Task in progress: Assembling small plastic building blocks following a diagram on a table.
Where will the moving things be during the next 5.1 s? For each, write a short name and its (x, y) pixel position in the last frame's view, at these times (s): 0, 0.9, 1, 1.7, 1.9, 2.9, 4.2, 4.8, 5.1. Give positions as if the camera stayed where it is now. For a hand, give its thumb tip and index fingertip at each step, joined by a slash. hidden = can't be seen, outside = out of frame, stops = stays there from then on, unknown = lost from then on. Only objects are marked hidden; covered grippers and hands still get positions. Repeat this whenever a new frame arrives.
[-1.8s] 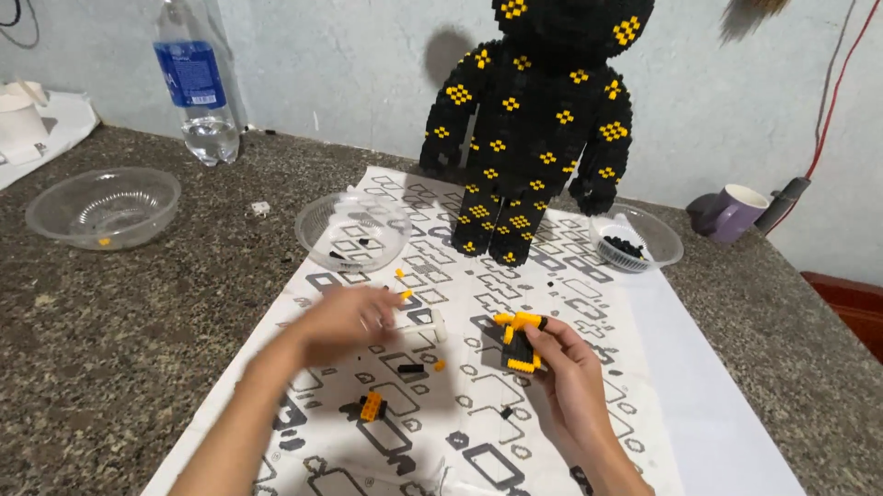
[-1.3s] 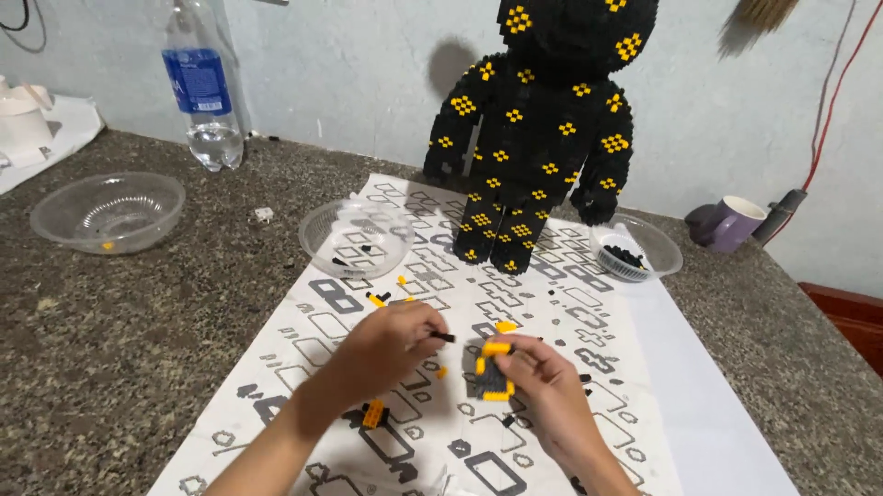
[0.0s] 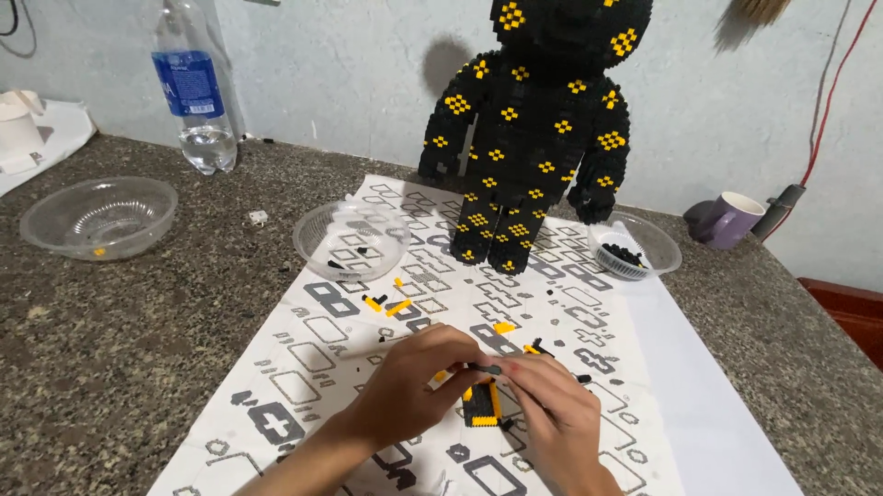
left hand: (484, 373)/(487, 366) (483, 373)/(488, 367) (486, 373)/(491, 364) (485, 376)/(489, 368) (484, 375)/(487, 368) (490, 364)/(498, 353) (467, 371)/(472, 367) (464, 377)/(466, 369) (461, 378)/(464, 370)
right hand: (508, 377)/(494, 365) (511, 381)/(499, 371) (509, 379)/(499, 366) (514, 385)/(504, 372) (510, 386)/(499, 368) (504, 370)/(496, 360) (487, 379)/(478, 356) (481, 384)/(479, 356) (483, 386)/(477, 356)

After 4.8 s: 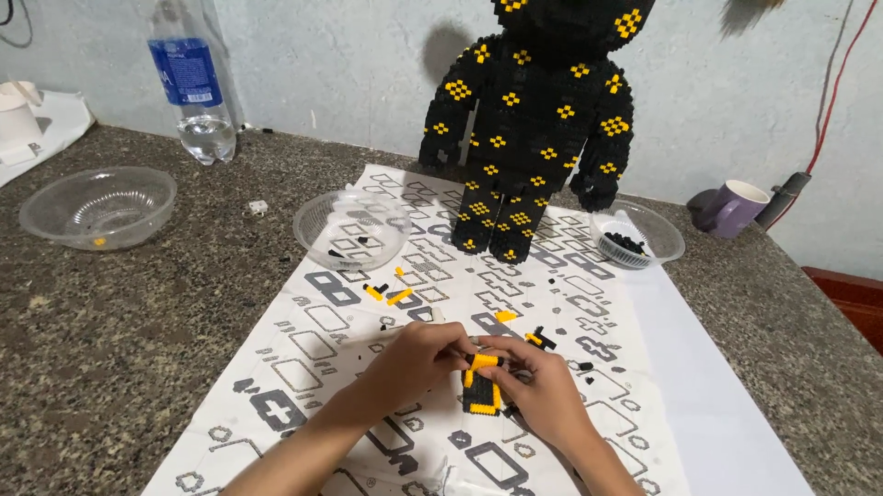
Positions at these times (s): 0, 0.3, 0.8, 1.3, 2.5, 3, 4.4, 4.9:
black and yellow block assembly: (483, 386) (483, 387) (482, 388) (482, 387) (494, 369) (493, 370) (492, 374) (486, 379)
left hand: (464, 365)/(466, 357) (461, 366)/(465, 358) (464, 352)/(471, 347) (464, 353)/(467, 348) (472, 347)/(480, 340) (469, 351)/(479, 343) (468, 350)/(476, 347) (472, 350)/(472, 343)
right hand: (481, 371)/(479, 344) (483, 373)/(477, 344) (482, 371)/(477, 344) (482, 372)/(477, 346) (501, 357)/(493, 345) (498, 356)/(493, 344) (494, 358)/(486, 347) (484, 361)/(481, 350)

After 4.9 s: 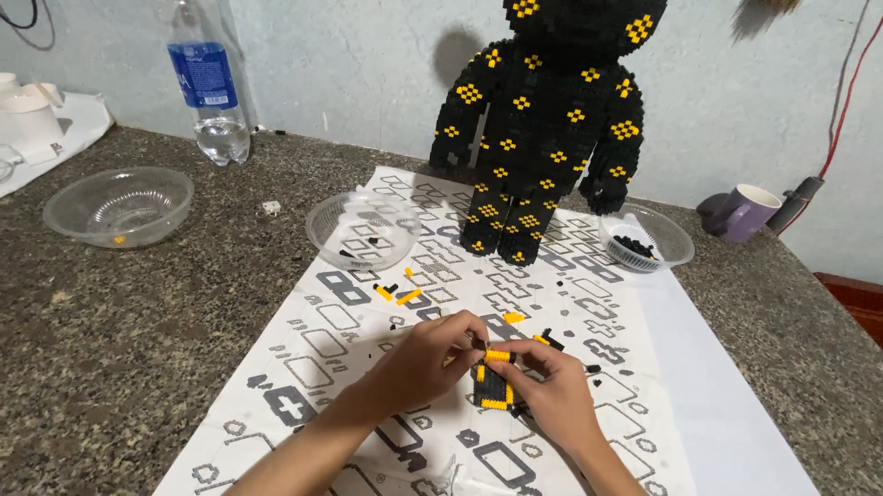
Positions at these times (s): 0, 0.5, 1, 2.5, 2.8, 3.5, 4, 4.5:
left hand: (481, 351)/(480, 344) (473, 356)/(485, 347) (470, 354)/(487, 348) (472, 355)/(483, 350) (472, 356)/(484, 351) (471, 355)/(483, 352) (474, 362)/(487, 346) (419, 344)/(423, 332)

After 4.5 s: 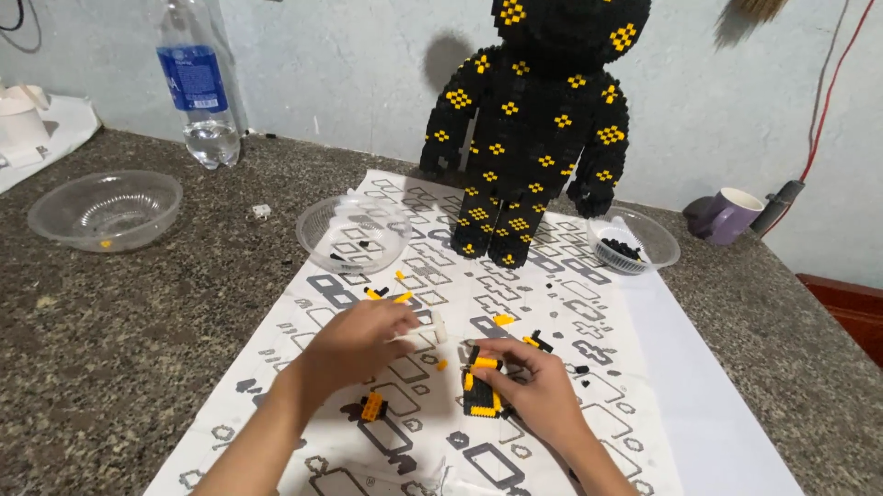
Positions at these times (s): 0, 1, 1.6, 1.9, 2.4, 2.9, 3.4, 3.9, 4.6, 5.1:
small white plastic hammer: (429, 328) (464, 320) (411, 337) hidden hidden hidden hidden hidden hidden hidden
left hand: (410, 347)/(414, 335) (451, 321)/(466, 320) (370, 331)/(404, 327) (467, 365)/(476, 357) (475, 362)/(479, 357) (471, 362)/(476, 356) (485, 350)/(487, 351) (476, 346)/(478, 344) (468, 353)/(474, 352) (469, 357)/(478, 352)

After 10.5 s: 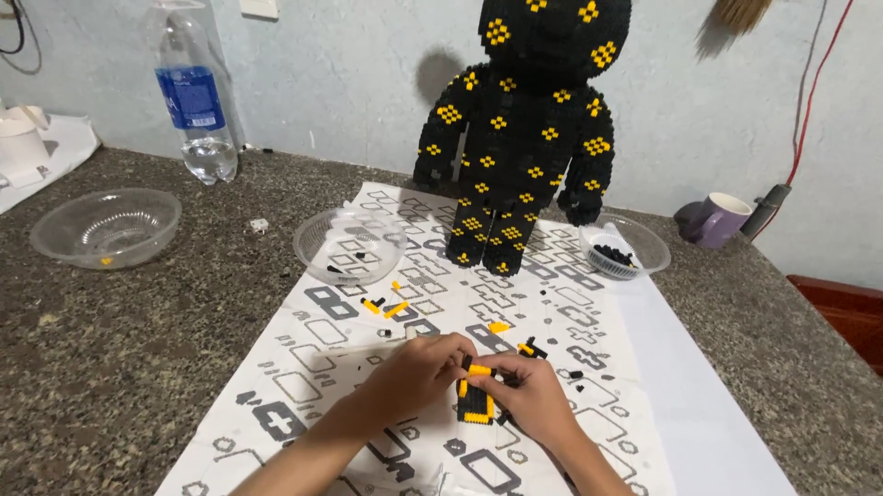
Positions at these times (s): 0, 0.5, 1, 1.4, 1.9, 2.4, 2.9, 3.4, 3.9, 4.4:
black and yellow block assembly: (477, 394) (483, 394) (487, 395) (485, 393) (486, 384) (498, 370) (472, 356) (478, 356) (466, 380) (490, 375)
small white plastic hammer: hidden hidden (441, 331) (466, 339) (438, 325) (475, 334) (430, 341) (415, 320) (443, 330) (454, 355)
left hand: (458, 367)/(469, 359) (434, 338)/(443, 333) (436, 328)/(442, 345) (462, 334)/(456, 355) (438, 332)/(441, 316) (490, 362)/(480, 359) (466, 331)/(470, 318) (461, 323)/(468, 316) (466, 342)/(468, 340) (476, 356)/(484, 338)
right hand: (471, 380)/(466, 366) (477, 380)/(475, 366) (467, 372)/(464, 369) (467, 373)/(468, 370) (479, 366)/(482, 354) (493, 364)/(502, 325) (467, 385)/(510, 316) (465, 383)/(487, 330) (470, 364)/(464, 349) (496, 362)/(506, 334)

